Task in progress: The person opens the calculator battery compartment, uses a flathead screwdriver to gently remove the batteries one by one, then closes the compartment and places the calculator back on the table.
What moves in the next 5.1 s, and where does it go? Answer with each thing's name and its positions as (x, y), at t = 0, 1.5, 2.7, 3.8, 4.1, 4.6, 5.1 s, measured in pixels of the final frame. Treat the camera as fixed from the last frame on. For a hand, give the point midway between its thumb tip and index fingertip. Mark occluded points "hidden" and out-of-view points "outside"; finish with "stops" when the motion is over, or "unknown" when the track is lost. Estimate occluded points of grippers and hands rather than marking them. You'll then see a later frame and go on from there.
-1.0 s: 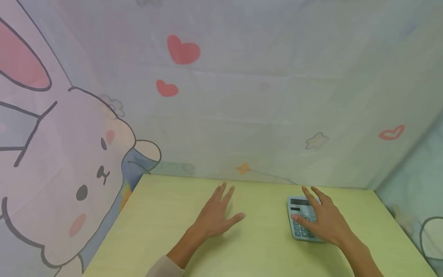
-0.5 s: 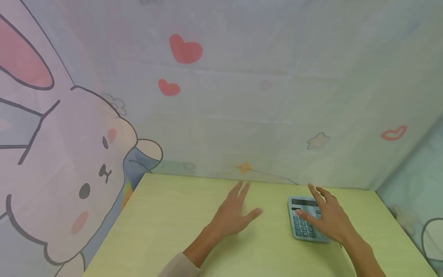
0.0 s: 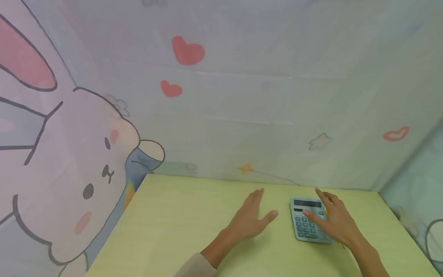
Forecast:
light blue calculator: (309, 220) (311, 221) (310, 220) (304, 215) (302, 213) (301, 209) (298, 205)
left hand: (265, 195) (296, 212) (296, 211) (289, 205) (283, 201) (286, 196) (283, 192)
right hand: (303, 196) (315, 199) (313, 201) (319, 195) (320, 194) (318, 190) (315, 188)

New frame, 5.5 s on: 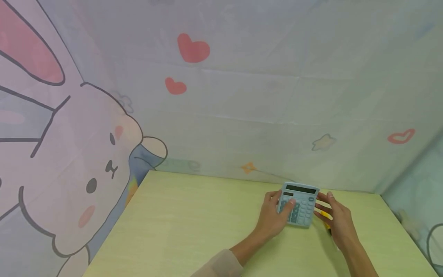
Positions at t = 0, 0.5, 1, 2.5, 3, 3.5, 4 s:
left hand: (282, 191) (277, 189) (275, 190) (273, 187) (274, 189) stops

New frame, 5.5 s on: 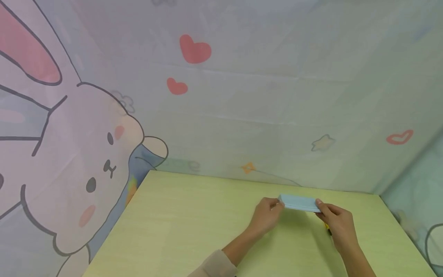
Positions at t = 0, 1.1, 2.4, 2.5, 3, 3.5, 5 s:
light blue calculator: (299, 203) (298, 209) (298, 215) (298, 216) (298, 218) stops
left hand: (277, 198) (278, 203) (279, 209) (279, 210) (280, 212) (279, 214) (284, 212)
right hand: (309, 199) (308, 204) (307, 208) (307, 208) (307, 213) (307, 215) (302, 214)

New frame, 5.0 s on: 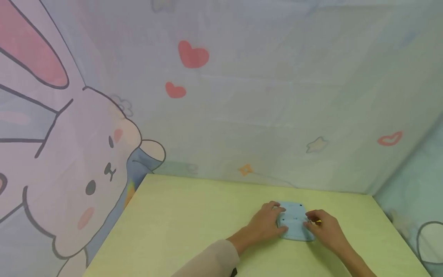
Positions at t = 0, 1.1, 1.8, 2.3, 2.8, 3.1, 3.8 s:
right hand: (298, 214) (289, 218) stops

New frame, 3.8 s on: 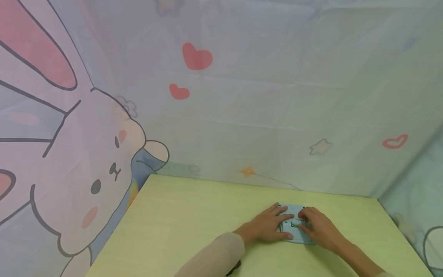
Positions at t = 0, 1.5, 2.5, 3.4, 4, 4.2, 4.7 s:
light blue battery cover: (296, 222) (304, 229) (295, 248) (293, 250) (292, 250) (292, 250) (297, 251)
right hand: (292, 218) (294, 227) (289, 242) (287, 244) (286, 242) (287, 240) (292, 229)

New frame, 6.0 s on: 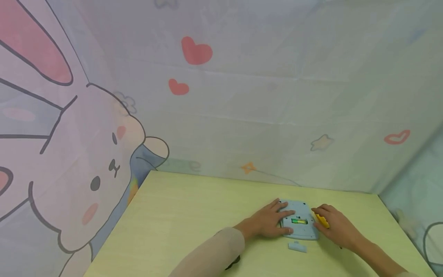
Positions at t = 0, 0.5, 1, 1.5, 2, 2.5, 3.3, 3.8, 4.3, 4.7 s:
yellow-handled screwdriver: (325, 223) (325, 223) (324, 222) (322, 223) (321, 221) (322, 220) (322, 215) (319, 213) (317, 208) (317, 206)
right hand: (305, 213) (310, 214) (312, 216) (312, 218) (314, 217) (315, 215) (312, 209) (308, 206) (307, 202) (308, 200)

